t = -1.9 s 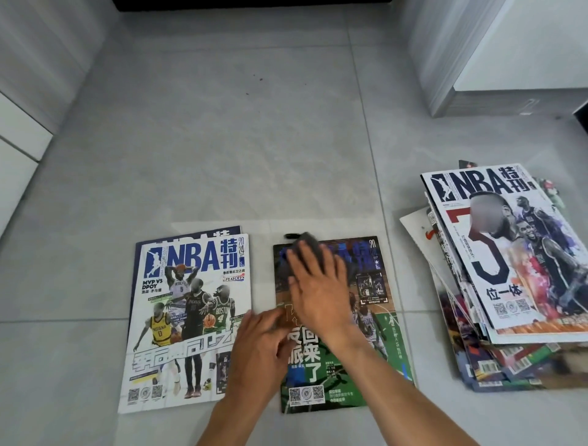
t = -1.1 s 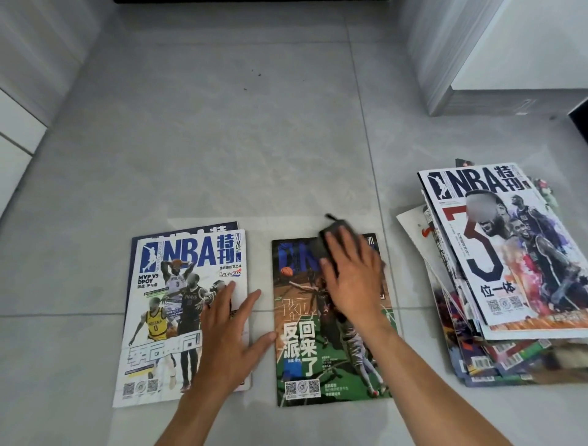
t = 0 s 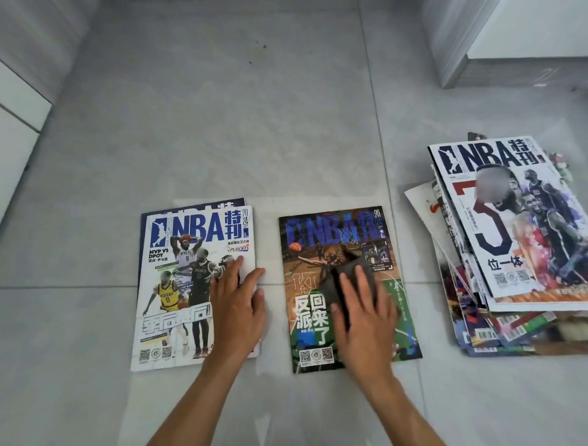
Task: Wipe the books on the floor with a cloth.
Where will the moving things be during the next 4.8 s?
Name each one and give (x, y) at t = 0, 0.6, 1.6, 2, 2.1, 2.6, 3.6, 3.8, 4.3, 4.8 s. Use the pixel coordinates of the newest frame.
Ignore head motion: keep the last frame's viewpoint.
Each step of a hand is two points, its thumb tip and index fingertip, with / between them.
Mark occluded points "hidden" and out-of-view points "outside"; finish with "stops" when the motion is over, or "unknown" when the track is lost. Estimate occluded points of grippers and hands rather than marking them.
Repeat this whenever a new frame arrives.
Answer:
dark gray cloth: (347, 285) (344, 310) (382, 262) (339, 333) (341, 296) (368, 263) (382, 271) (343, 268) (346, 262) (441, 224)
green and brown NBA magazine: (347, 287) (348, 288) (347, 288) (354, 288) (361, 288) (354, 278) (360, 322) (365, 330) (348, 334) (349, 235)
left hand: (259, 287)/(260, 271) (276, 292)/(275, 265) (301, 315)/(280, 266) (322, 314)/(298, 264) (318, 321)/(302, 266) (319, 309)/(311, 274) (330, 282)/(329, 296) (338, 278)/(331, 295) (332, 275)/(325, 292) (318, 216)/(312, 239)
right hand: (327, 311)/(332, 284) (319, 344)/(321, 308) (375, 288)/(377, 261) (336, 365)/(333, 326) (336, 330)/(338, 292) (364, 269)/(376, 238) (371, 280)/(362, 240) (351, 279)/(346, 234) (348, 272)/(341, 230) (445, 218)/(450, 197)

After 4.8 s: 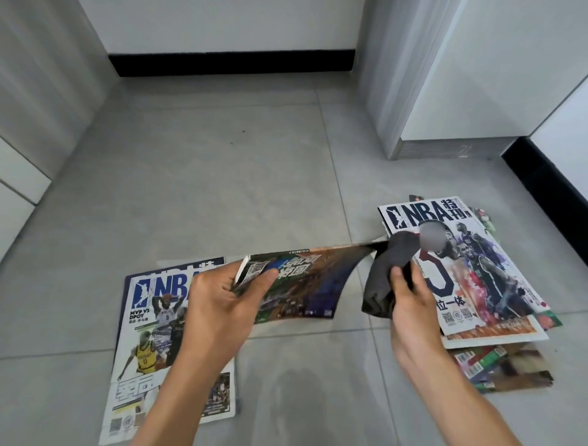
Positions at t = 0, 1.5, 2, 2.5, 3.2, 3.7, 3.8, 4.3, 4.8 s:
dark gray cloth: (389, 271) (297, 342) (258, 294) (290, 361) (318, 373) (350, 246) (372, 246) (418, 262) (335, 261)
green and brown NBA magazine: (303, 283) (320, 336) (322, 337) (319, 335) (322, 337) (335, 280) (343, 290) (331, 326) (320, 349)
left hand: (278, 269)/(274, 288) (268, 337)/(273, 353) (271, 340)/(270, 355) (270, 340)/(268, 355) (296, 335)/(289, 327) (341, 325)/(347, 306) (346, 320)/(335, 279) (297, 330)/(296, 310) (294, 326)/(290, 334)
right hand: (390, 266)/(393, 249) (293, 372)/(295, 344) (272, 312)/(268, 286) (296, 400)/(287, 362) (327, 388)/(314, 348) (324, 253)/(352, 220) (343, 256)/(370, 221) (398, 278)/(411, 235) (365, 281)/(325, 234)

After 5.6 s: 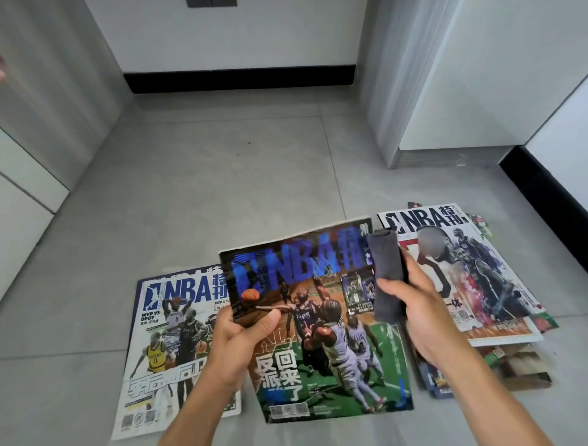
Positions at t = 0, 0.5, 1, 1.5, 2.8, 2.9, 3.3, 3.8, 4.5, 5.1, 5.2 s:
dark gray cloth: (388, 274) (336, 283) (385, 285) (406, 288) (371, 269) (366, 289) (356, 387) (352, 352) (505, 242) (325, 358) (326, 354)
green and brown NBA magazine: (320, 324) (337, 355) (298, 315) (291, 298) (286, 325) (289, 332) (259, 327) (326, 305) (452, 276) (442, 266) (442, 266)
left hand: (285, 323)/(276, 309) (311, 323)/(314, 313) (271, 286)/(275, 278) (245, 284)/(238, 276) (265, 304)/(258, 302) (269, 301)/(256, 297) (227, 289)/(231, 284) (317, 326)/(319, 311) (339, 374)/(341, 363) (179, 357)/(133, 357) (167, 352)/(130, 355)
right hand: (379, 284)/(378, 249) (348, 300)/(322, 259) (382, 298)/(361, 252) (400, 304)/(396, 265) (357, 284)/(361, 258) (350, 302)/(354, 275) (355, 412)/(337, 374) (348, 313)/(334, 312) (500, 275)/(516, 256) (324, 371)/(317, 330) (329, 361)/(326, 319)

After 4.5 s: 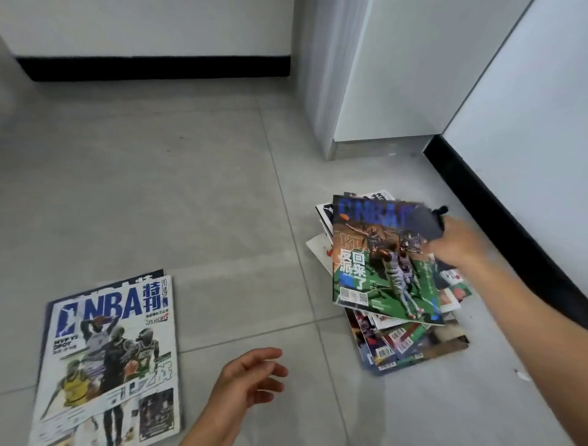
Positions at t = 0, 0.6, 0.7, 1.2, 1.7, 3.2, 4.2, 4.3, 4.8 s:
dark gray cloth: (424, 223) (264, 357) (265, 353) (317, 306) (249, 364) (290, 296) (286, 283) (247, 289) (250, 335)
white NBA magazine with dark back cover: (108, 363) (106, 371) (109, 369) (221, 339) (260, 338) stops
left hand: (279, 371)/(281, 360) (104, 383)/(42, 394) (87, 381)/(39, 392) (186, 347)/(184, 340) (221, 352)/(212, 353) (223, 350)/(213, 354) (224, 349)/(213, 352) (220, 356)/(212, 357) (211, 359)/(212, 357)
right hand: (421, 254)/(434, 236) (263, 371)/(255, 331) (268, 360)/(264, 317) (310, 319)/(319, 277) (263, 352)/(263, 314) (275, 295)/(283, 278) (264, 286)/(277, 265) (223, 315)/(231, 289) (235, 358)/(236, 328)

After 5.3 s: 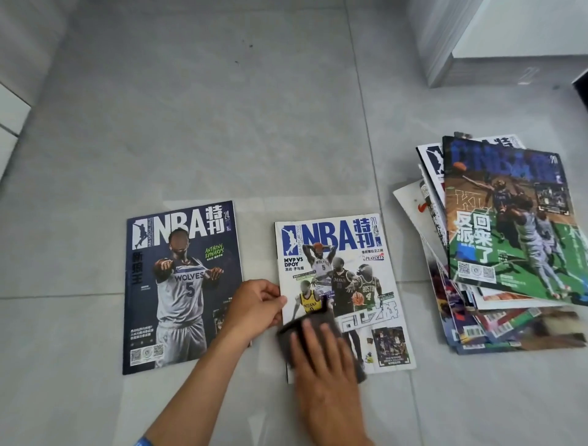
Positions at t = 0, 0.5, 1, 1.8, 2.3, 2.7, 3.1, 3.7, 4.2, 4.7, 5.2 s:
dark gray cloth: (317, 345) (297, 230) (331, 253) (375, 248) (353, 293) (311, 252) (389, 220) (443, 208) (403, 242) (416, 250) (325, 289)
white NBA magazine with dark back cover: (342, 294) (342, 295) (341, 294) (345, 296) (355, 301) (331, 271) (339, 289) (330, 270) (349, 262) (343, 300) (342, 311)
left hand: (283, 298)/(282, 299) (283, 297)/(280, 298) (283, 299)/(280, 298) (283, 298)/(281, 298) (323, 360)/(341, 305) (293, 271)/(300, 276) (299, 264)/(305, 251) (278, 255)/(282, 247) (381, 335)/(367, 265) (306, 305)/(300, 302) (287, 293)/(287, 317)
right hand: (303, 374)/(298, 339) (293, 247)/(286, 223) (333, 262)/(321, 239) (364, 269)/(362, 245) (346, 328)/(345, 288) (322, 272)/(321, 222) (400, 228)/(374, 193) (436, 215)/(445, 191) (369, 253)/(373, 223) (399, 271)/(410, 235) (319, 312)/(336, 291)

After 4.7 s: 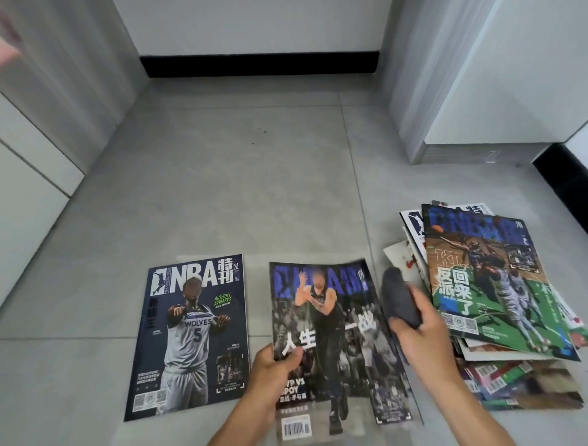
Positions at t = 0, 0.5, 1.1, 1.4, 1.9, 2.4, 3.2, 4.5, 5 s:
dark gray cloth: (400, 299) (322, 338) (285, 302) (356, 291) (367, 341) (330, 415) (320, 420) (363, 364) (387, 284)
white NBA magazine with dark back cover: (338, 348) (338, 360) (341, 353) (338, 354) (341, 355) (342, 353) (342, 358) (338, 366) (319, 360)
left hand: (304, 351)/(299, 349) (287, 340)/(286, 364) (287, 343)/(287, 361) (285, 347)/(283, 363) (286, 349)/(278, 369) (286, 351)/(279, 368) (283, 349)/(284, 364) (320, 343)/(314, 337) (301, 339)/(293, 344)
right hand: (386, 318)/(394, 286) (316, 359)/(333, 341) (285, 319)/(283, 293) (345, 298)/(351, 273) (344, 363)/(346, 329) (322, 438)/(311, 403) outside/(305, 419) (354, 427)/(350, 360) (395, 298)/(374, 263)

